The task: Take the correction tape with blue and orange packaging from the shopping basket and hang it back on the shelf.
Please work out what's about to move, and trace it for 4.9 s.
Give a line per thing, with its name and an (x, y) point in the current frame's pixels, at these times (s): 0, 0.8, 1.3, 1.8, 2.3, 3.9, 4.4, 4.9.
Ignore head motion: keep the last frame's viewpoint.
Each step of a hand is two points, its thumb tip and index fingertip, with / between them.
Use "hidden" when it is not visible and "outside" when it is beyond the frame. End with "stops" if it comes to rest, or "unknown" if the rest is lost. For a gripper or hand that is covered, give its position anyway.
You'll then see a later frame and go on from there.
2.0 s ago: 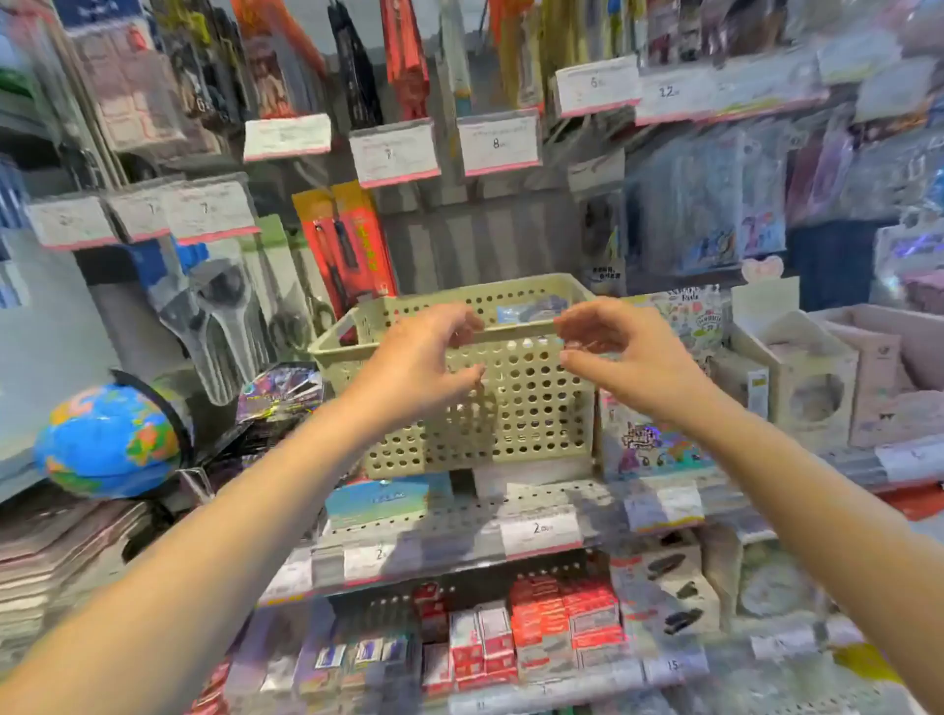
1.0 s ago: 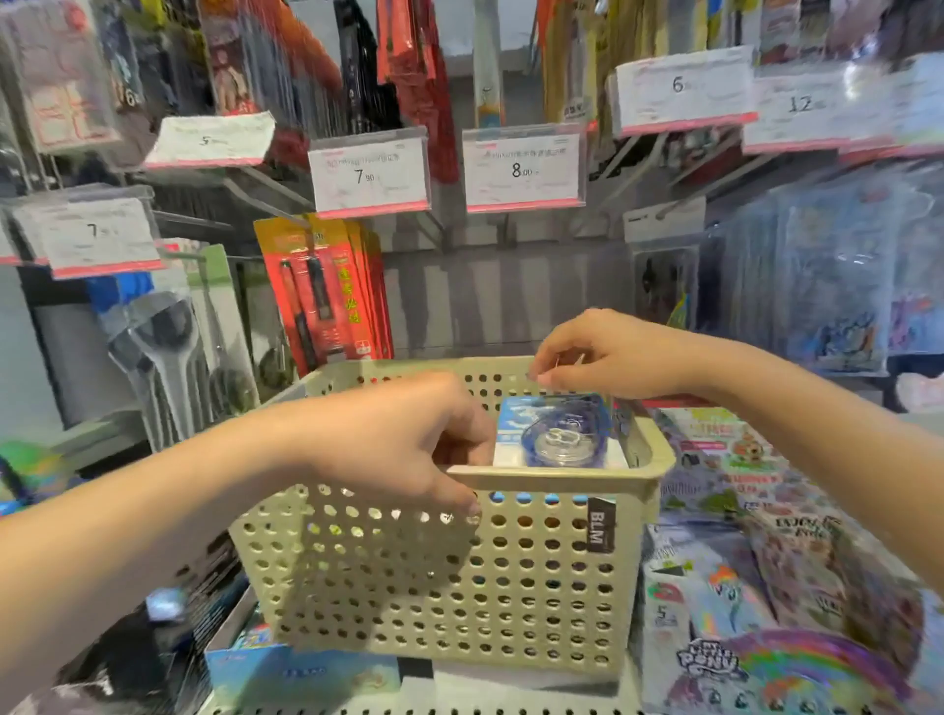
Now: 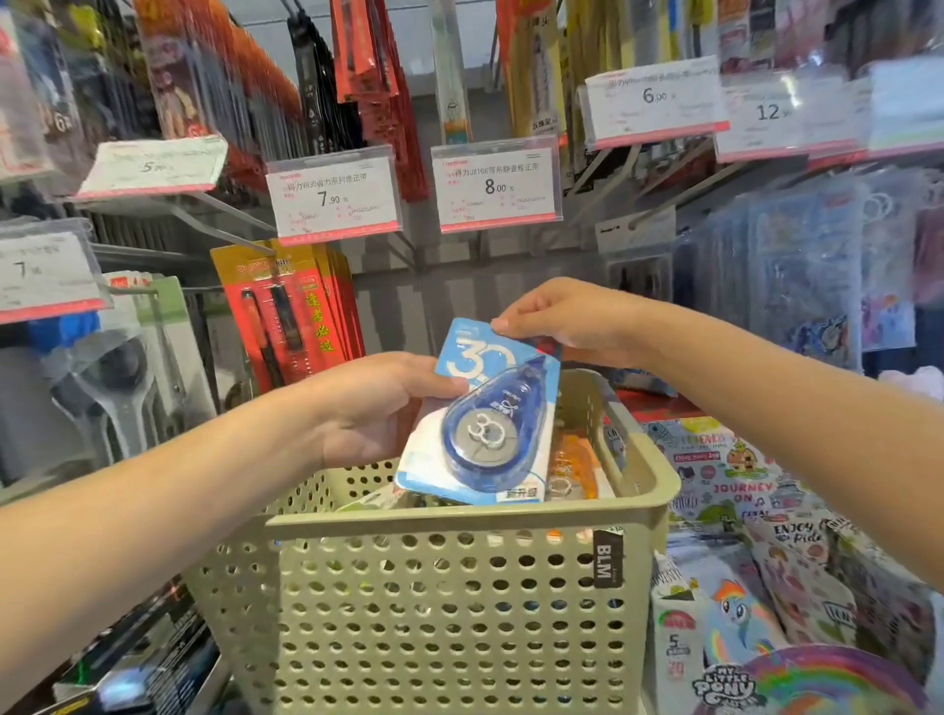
blue correction tape pack: (484, 416) (401, 438) (397, 432) (396, 454) (465, 432) (670, 158) (622, 173) (589, 202)
orange correction tape pack: (572, 469) (546, 465) (515, 421) (460, 362) (514, 320) (703, 234) (659, 250) (632, 263)
white 6.00 price tag: (655, 102) (655, 102) (655, 102) (655, 102) (655, 102) (671, 88) (658, 93) (659, 96)
left hand: (473, 391)/(501, 392) (391, 412)/(404, 352) (411, 398)/(429, 411) (442, 343)/(449, 367) (479, 309)/(491, 340) (609, 71)/(628, 108) (593, 70)/(608, 118) (591, 69)/(589, 135)
right hand: (489, 327)/(485, 351) (514, 450)/(515, 439) (505, 363)/(495, 370) (487, 287)/(492, 299) (514, 341)/(514, 329) (671, 280)/(660, 243) (643, 281)/(628, 255) (618, 286)/(617, 262)

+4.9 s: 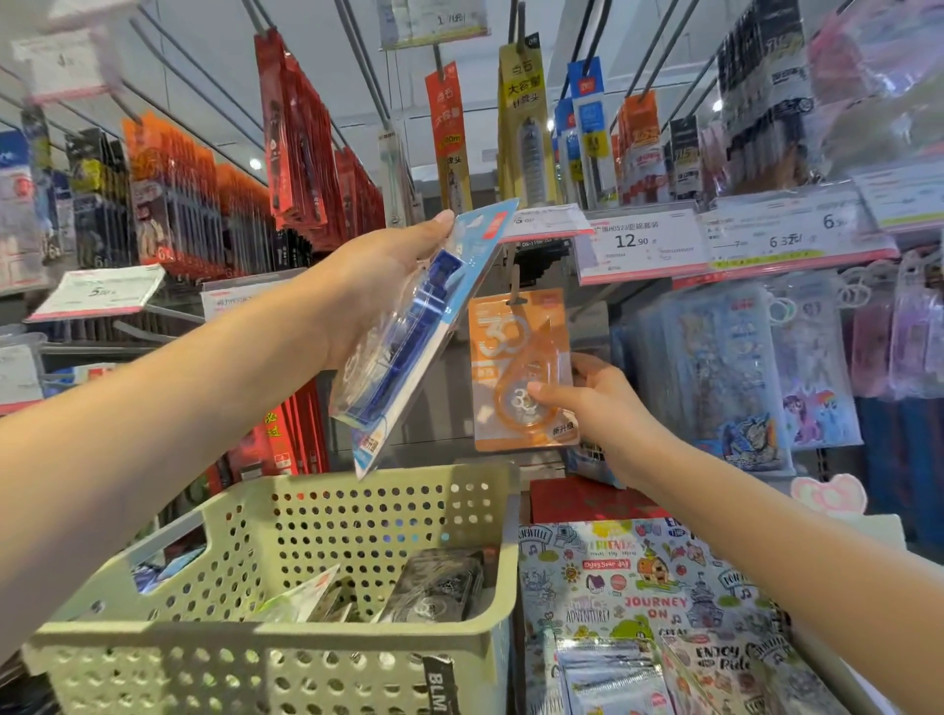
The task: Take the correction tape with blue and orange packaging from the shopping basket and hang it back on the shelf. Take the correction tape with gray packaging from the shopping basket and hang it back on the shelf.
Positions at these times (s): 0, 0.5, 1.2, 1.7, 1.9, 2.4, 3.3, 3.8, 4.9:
blue correction tape pack: (420, 333) (431, 344) (512, 377) (527, 398) (531, 391) (521, 388) (516, 369) (518, 370) (491, 360)
white 6.00 price tag: (543, 223) (547, 224) (529, 225) (527, 218) (529, 220) (527, 219) (530, 222) (526, 223) (525, 232)
left hand: (455, 212)/(466, 261) (460, 220)/(477, 280) (466, 238)/(487, 260) (468, 249)/(471, 241) (467, 240)/(457, 237) (465, 231)/(470, 222) (468, 240)/(471, 230) (468, 244)/(472, 234) (396, 528)/(391, 516)
right hand: (525, 385)/(528, 362) (517, 394)/(523, 370) (569, 344)/(540, 333) (536, 402)/(548, 347) (542, 388)/(555, 336) (535, 375)/(542, 330) (533, 354)/(534, 318) (526, 358)/(534, 333) (438, 535)/(442, 530)

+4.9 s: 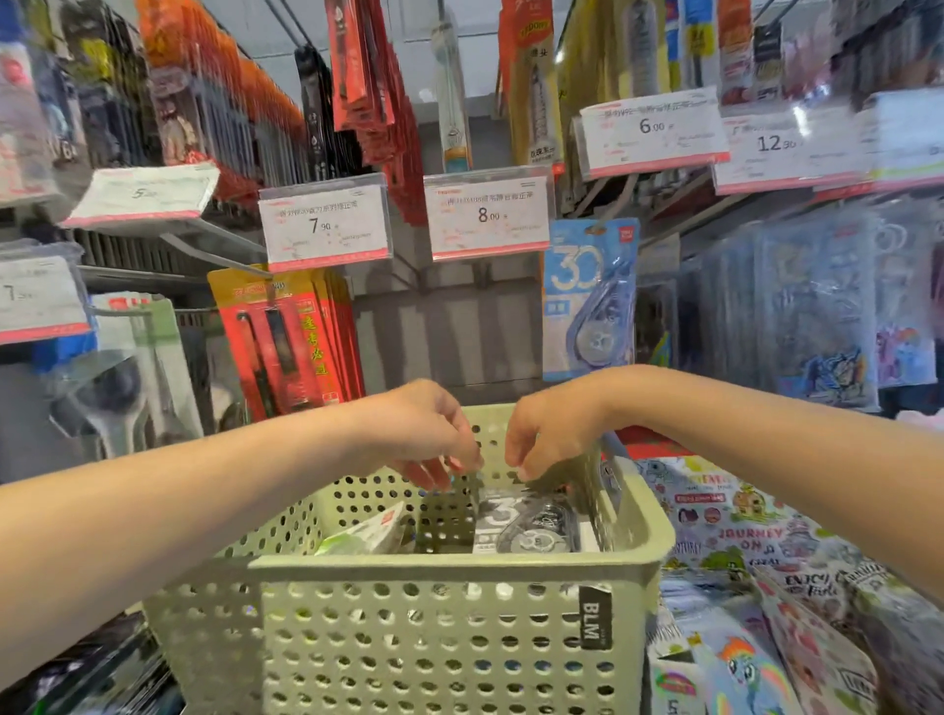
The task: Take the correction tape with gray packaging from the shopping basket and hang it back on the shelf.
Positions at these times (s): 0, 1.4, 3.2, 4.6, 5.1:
gray correction tape pack: (527, 525) (419, 469) (319, 484) (520, 319) (533, 287)
gray correction tape pack: hidden (528, 528) (474, 474) (660, 341) (677, 321)
left hand: (479, 465)/(473, 453) (414, 430)/(432, 426) (443, 390)/(425, 424) (597, 179)/(603, 108) (605, 144)/(624, 90)
right hand: (517, 473)/(512, 469) (479, 386)/(474, 412) (464, 390)/(449, 403) (664, 349)/(654, 276) (678, 332)/(673, 268)

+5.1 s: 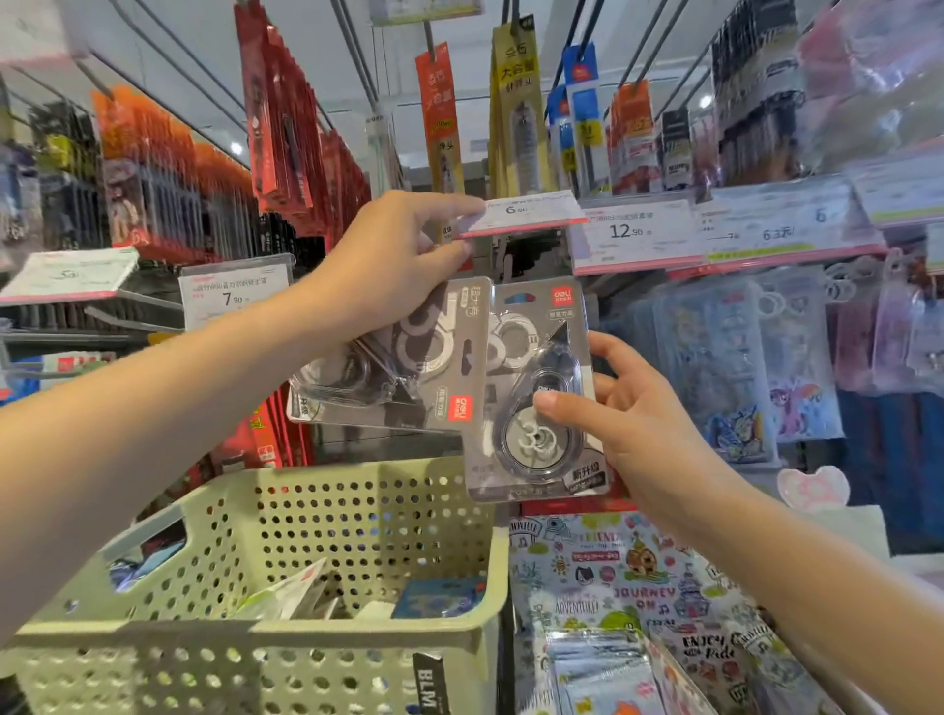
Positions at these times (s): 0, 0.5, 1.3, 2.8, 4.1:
gray correction tape pack: (395, 361) (386, 364) (381, 364) (408, 374) (512, 361)
gray correction tape pack: (534, 391) (523, 351) (516, 354) (509, 343) hidden
left hand: (472, 233)/(492, 187) (467, 234)/(493, 189) (468, 242)/(492, 190) (474, 241)/(489, 194) (473, 247)/(478, 210)
right hand: (536, 400)/(544, 339) (525, 356)/(536, 302) (515, 365)/(534, 313) (392, 451)/(409, 416) (548, 285)/(542, 292)

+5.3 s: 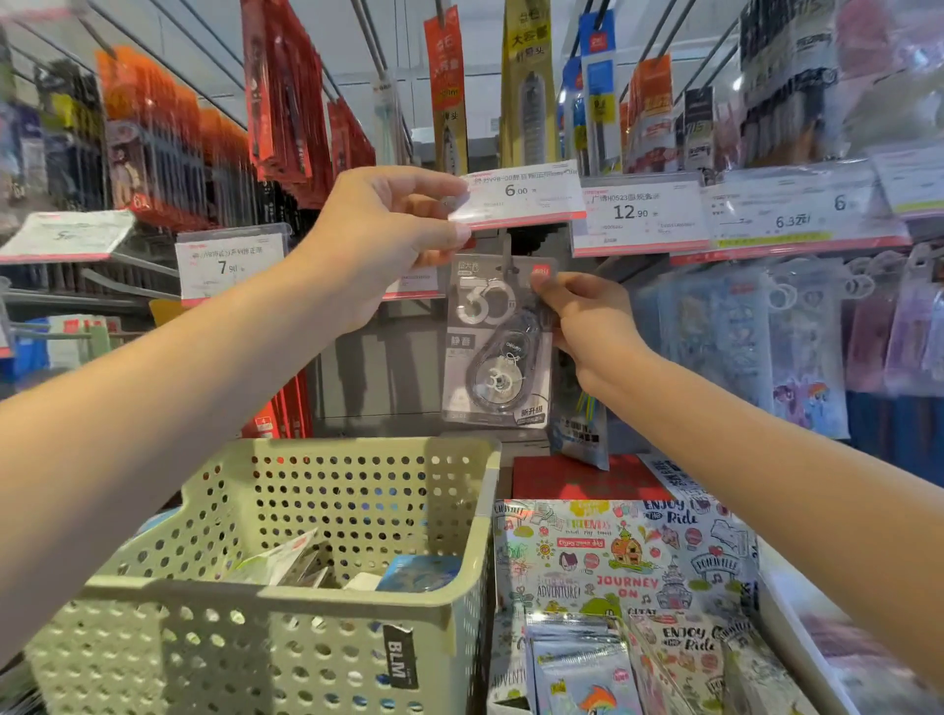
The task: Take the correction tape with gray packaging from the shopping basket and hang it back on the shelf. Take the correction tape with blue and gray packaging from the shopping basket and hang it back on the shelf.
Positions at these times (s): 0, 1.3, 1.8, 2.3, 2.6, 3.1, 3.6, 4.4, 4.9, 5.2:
blue correction tape pack: (420, 575) (420, 575) (426, 578) (395, 545) (326, 514) (298, 484) (298, 485) (249, 481) (206, 488) (210, 475)
gray correction tape pack: hidden hidden hidden hidden (402, 582) (402, 582) (402, 582) (396, 548) (353, 498) (343, 480)
left hand: (468, 239)/(474, 194) (384, 557)/(379, 555) (394, 575)/(383, 574) (379, 506)/(386, 511) (325, 467)/(329, 466) (286, 428)/(309, 421) (294, 424)/(306, 420) (306, 407)/(304, 431) (339, 386)/(343, 417) (329, 369)/(326, 406)
right hand: (527, 271)/(530, 285) (414, 537)/(424, 527) (446, 544)/(447, 567) (446, 487)/(440, 513) (431, 452)/(405, 480) (437, 556)/(435, 546) (458, 562)/(449, 562) (407, 503)/(399, 510) (364, 420)/(368, 433) (358, 380)/(362, 387)

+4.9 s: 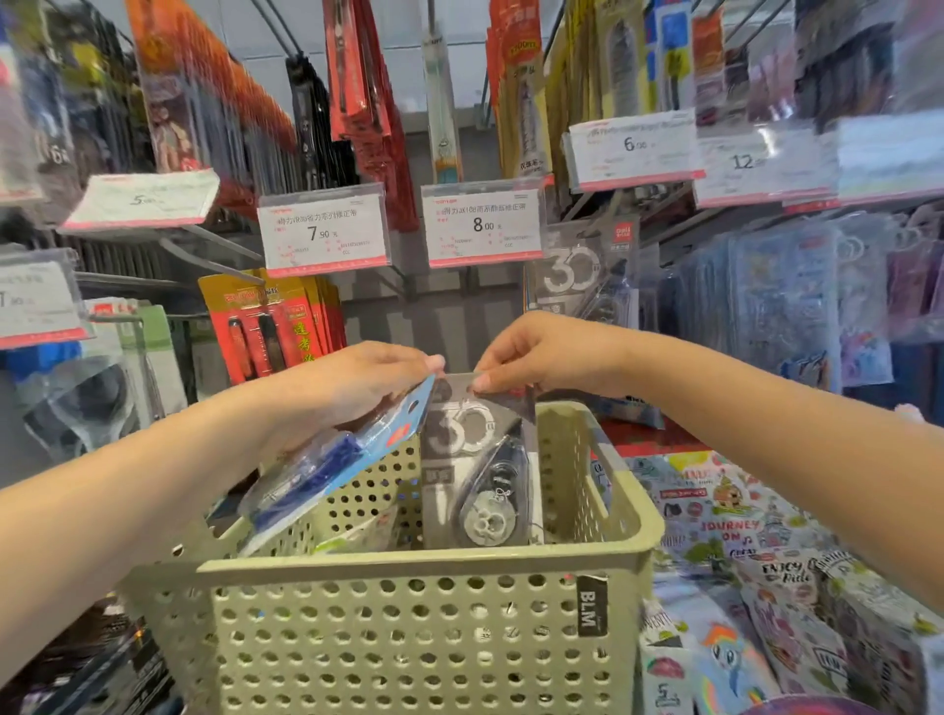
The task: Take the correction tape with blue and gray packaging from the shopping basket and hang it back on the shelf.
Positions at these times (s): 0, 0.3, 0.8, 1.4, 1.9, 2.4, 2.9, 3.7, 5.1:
blue correction tape pack: (336, 464) (341, 450) (401, 400) (474, 310) (487, 302) (487, 297) (482, 298) (504, 309) (641, 340)
gray correction tape pack: (479, 464) (486, 445) (541, 375) (646, 346) (648, 319) (629, 288) (618, 300) (595, 305) (572, 285)
left hand: (447, 354)/(452, 386) (439, 337)/(431, 376) (470, 263)/(474, 302) (584, 191)/(596, 98) (596, 172)/(612, 116) (596, 173)/(615, 118) (596, 172)/(614, 118) (594, 178)/(610, 120) (591, 172)/(602, 130)
right hand: (469, 388)/(472, 402) (475, 345)/(477, 353) (549, 397)/(545, 327) (660, 351)/(649, 293) (658, 320)/(667, 258) (646, 283)/(652, 228) (631, 298)/(639, 249) (599, 308)/(625, 271) (681, 312)/(666, 284)

